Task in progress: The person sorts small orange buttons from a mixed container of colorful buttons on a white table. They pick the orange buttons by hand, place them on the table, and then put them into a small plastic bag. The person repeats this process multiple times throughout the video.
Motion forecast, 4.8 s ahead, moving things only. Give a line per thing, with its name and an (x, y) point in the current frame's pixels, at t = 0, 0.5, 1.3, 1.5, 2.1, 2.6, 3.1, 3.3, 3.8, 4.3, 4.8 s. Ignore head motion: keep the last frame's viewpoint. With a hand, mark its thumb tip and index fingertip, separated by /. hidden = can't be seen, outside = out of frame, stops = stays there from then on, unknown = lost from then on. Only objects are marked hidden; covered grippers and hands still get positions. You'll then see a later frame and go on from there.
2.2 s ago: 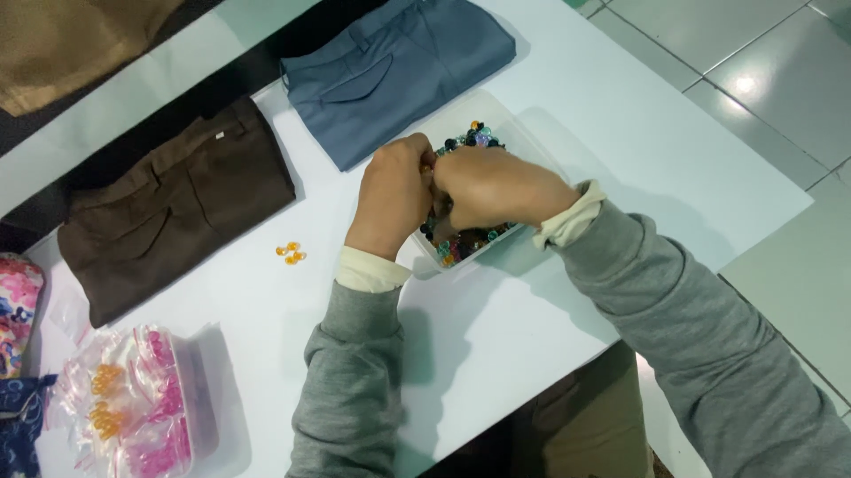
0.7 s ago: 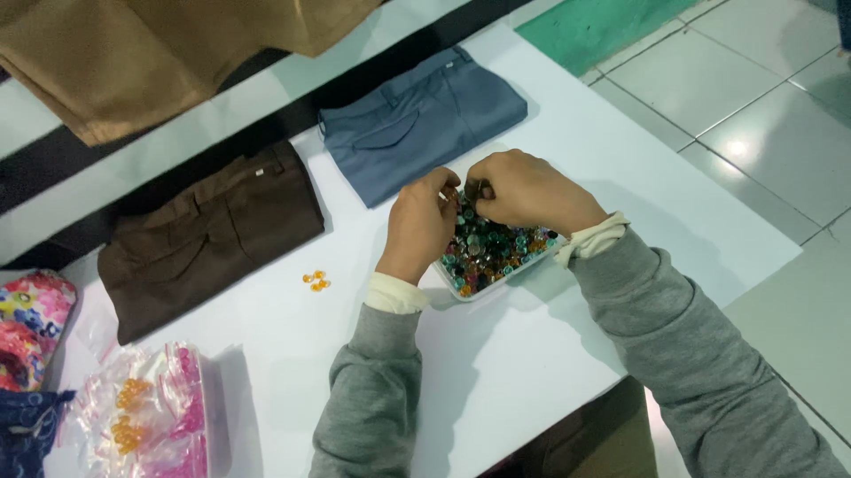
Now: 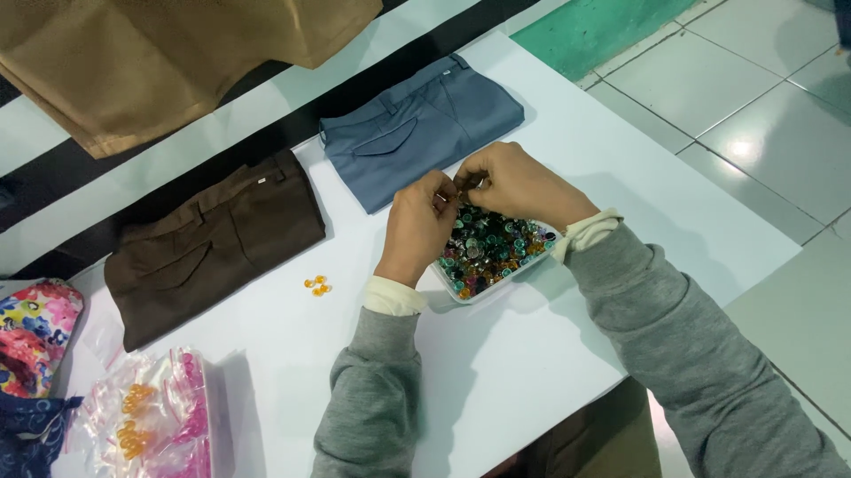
orange button: hidden hidden (454, 191) (454, 188) (421, 224) (425, 220) (380, 267) (331, 290) (321, 297) stops
orange button: (461, 190) (460, 189) (459, 181) (460, 179) (465, 159) (459, 172) (357, 279) (336, 287) (327, 292) stops
left hand: (452, 204)/(453, 194) (454, 202)/(454, 190) (457, 196)/(459, 185) (454, 191)/(454, 179) (424, 235)/(418, 220) (424, 232)/(419, 219) (381, 280)/(373, 272) (331, 304)/(319, 290) (326, 309)/(317, 298) (314, 313)/(305, 299) (311, 314)/(303, 293)
right hand: (472, 194)/(458, 188) (468, 194)/(460, 190) (468, 189)/(458, 184) (468, 187)/(460, 175) (465, 167)/(462, 160) (454, 186)/(448, 178) (345, 292)/(335, 290) (328, 301)/(324, 294) (328, 303)/(325, 296) (328, 301)/(324, 296) (329, 302)/(316, 285)

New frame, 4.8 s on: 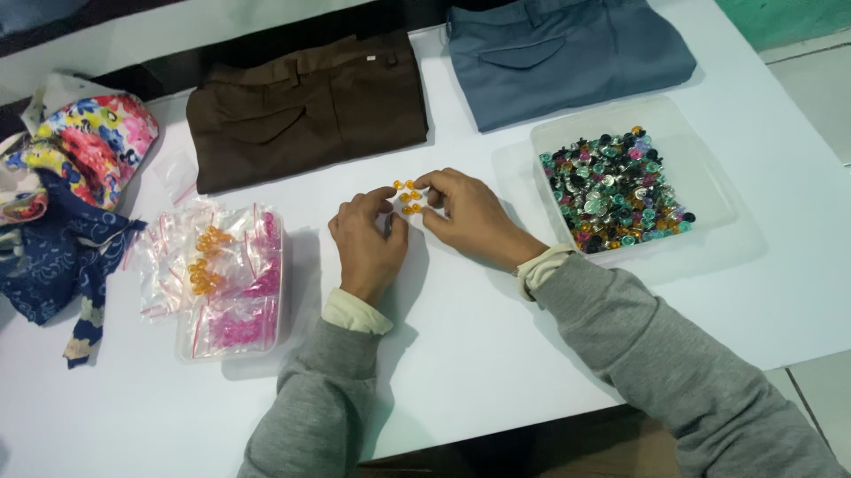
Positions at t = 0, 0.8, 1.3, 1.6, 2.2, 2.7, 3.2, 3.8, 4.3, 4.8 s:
left hand: (396, 220)/(395, 197) (394, 215)/(400, 191) (393, 216)/(398, 192) (384, 216)/(383, 195) (394, 227)/(393, 207) (397, 224)/(396, 198) (419, 230)/(395, 258) (510, 212)/(529, 197) (543, 183)/(547, 176) (576, 160)/(584, 155)
right hand: (426, 214)/(417, 191) (430, 203)/(418, 186) (434, 204)/(420, 185) (435, 211)/(421, 184) (427, 212)/(427, 212) (428, 213)/(418, 197) (424, 242)/(456, 261) (638, 136)/(640, 152) (647, 144)/(643, 156) (630, 146)/(624, 157)

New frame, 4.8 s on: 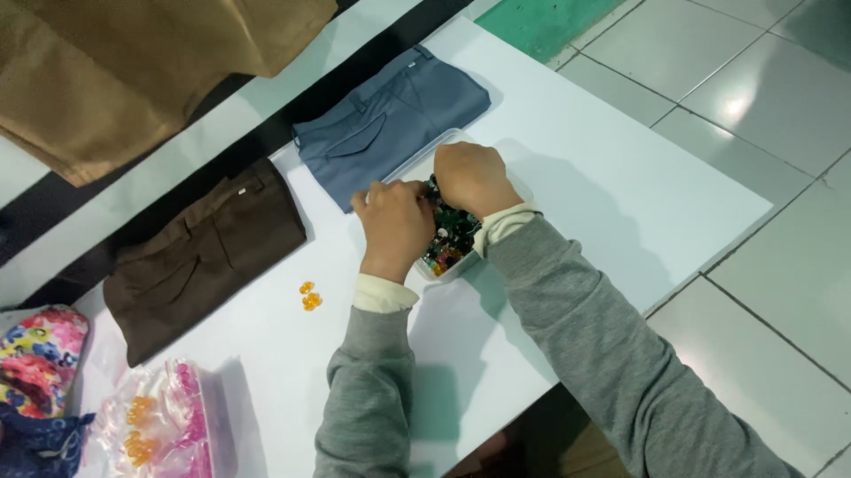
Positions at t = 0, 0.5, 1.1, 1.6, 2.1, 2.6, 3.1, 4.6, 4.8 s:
orange button: hidden hidden hidden hidden hidden hidden (409, 170) (308, 318) (307, 317)
orange button: hidden hidden hidden hidden hidden hidden (419, 169) (313, 312) (314, 312)
left hand: (418, 207)/(426, 199) (421, 190)/(420, 169) (408, 205)/(414, 198) (407, 206)/(416, 200) (413, 193)/(417, 174) (403, 178)/(406, 171) (404, 184)/(410, 170) (310, 329)/(305, 313) (308, 328)/(303, 315)
right hand: (455, 177)/(457, 187) (431, 170)/(438, 183) (444, 184)/(448, 189) (439, 175)/(442, 187) (434, 178)/(429, 188) (444, 189)/(443, 192) (426, 166)/(423, 168) (315, 315)/(315, 310) (318, 315)/(317, 309)

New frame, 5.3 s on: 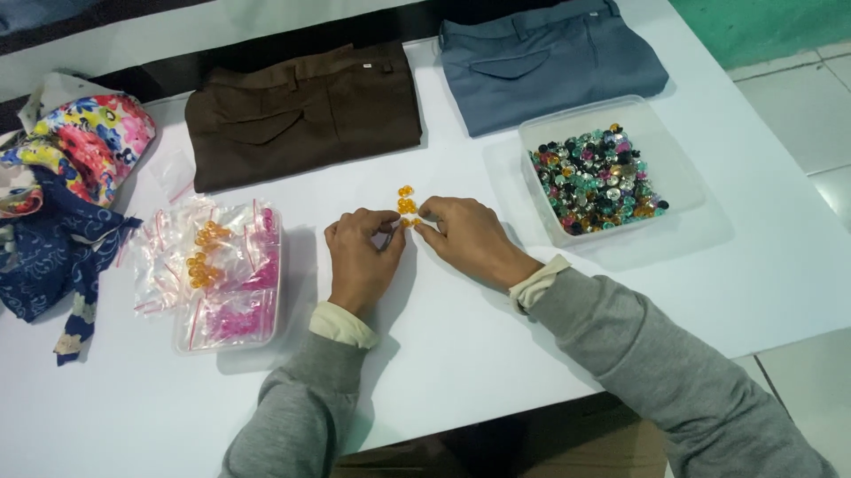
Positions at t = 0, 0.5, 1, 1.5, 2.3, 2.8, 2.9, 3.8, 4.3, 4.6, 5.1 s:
small clear zip bag: (173, 175) (173, 175) (173, 175) (173, 175) (173, 175) (173, 175) (173, 175) (173, 175) (173, 175) (163, 179) (356, 174)
left hand: (398, 231)/(398, 221) (395, 226)/(392, 208) (396, 230)/(400, 215) (395, 226)/(399, 204) (387, 219)/(391, 202) (383, 225)/(383, 208) (383, 225)/(384, 208) (322, 193)/(322, 180) (193, 207)/(157, 213) (156, 218)/(151, 216) (334, 173)/(317, 179)
right hand: (425, 225)/(421, 219) (420, 221)/(420, 210) (426, 222)/(419, 209) (430, 221)/(417, 202) (435, 212)/(422, 198) (436, 218)/(427, 205) (437, 217)/(428, 205) (436, 212)/(429, 198) (436, 213)/(429, 198) (436, 218)/(430, 201) (436, 191)/(431, 147)

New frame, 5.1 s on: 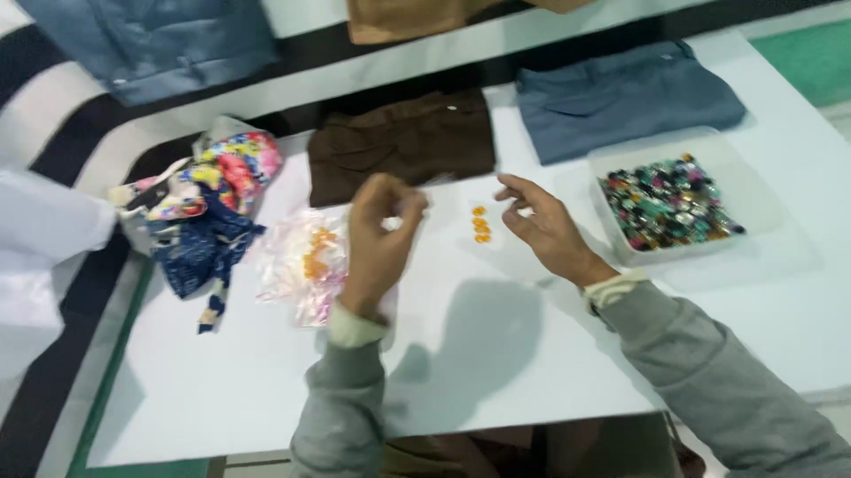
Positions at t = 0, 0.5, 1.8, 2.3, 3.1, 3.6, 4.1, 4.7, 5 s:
small clear zip bag: (441, 194) (509, 194) (479, 194) (480, 196) (483, 201) (488, 201) (495, 196) (508, 216) (508, 217)
left hand: (424, 194)/(410, 198) (485, 196)/(489, 191) (504, 211)/(497, 220) (499, 212)/(493, 222) (503, 219)/(494, 231) (489, 229)/(488, 232) (492, 229)/(496, 218) (516, 241)/(509, 195) (518, 237)/(506, 194)
right hand: (505, 213)/(502, 178) (524, 184)/(521, 194) (503, 220)/(497, 206) (506, 224)/(497, 215) (512, 212)/(505, 200) (510, 212)/(505, 207) (510, 211)/(504, 206) (509, 216)/(507, 216) (509, 218)/(504, 215)

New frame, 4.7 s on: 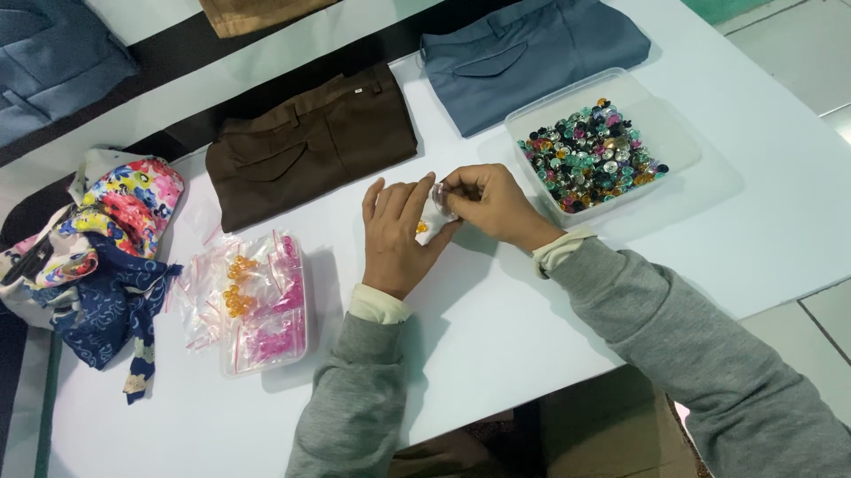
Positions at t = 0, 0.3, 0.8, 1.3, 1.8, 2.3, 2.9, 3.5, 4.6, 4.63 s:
small clear zip bag: (437, 199) (437, 201) (429, 212) (426, 213) (402, 201) (358, 189) (374, 192) (354, 189) (377, 193) (379, 195)
orange button: hidden hidden hidden hidden hidden (397, 199) (399, 154) (357, 201) (373, 202) (375, 204)
left hand: (454, 222)/(433, 176) (455, 219)/(430, 176) (453, 221)/(432, 182) (452, 220)/(430, 184) (423, 207)/(398, 177) (374, 185)/(345, 170) (397, 190)/(364, 167) (373, 183)/(342, 170) (400, 192)/(368, 169) (402, 193)/(371, 169)
right hand: (439, 199)/(437, 199) (440, 200)/(434, 199) (438, 198)/(434, 202) (434, 195)/(432, 200) (438, 189)/(431, 189) (410, 203)/(394, 204) (400, 159)/(393, 149) (408, 162)/(398, 157) stops

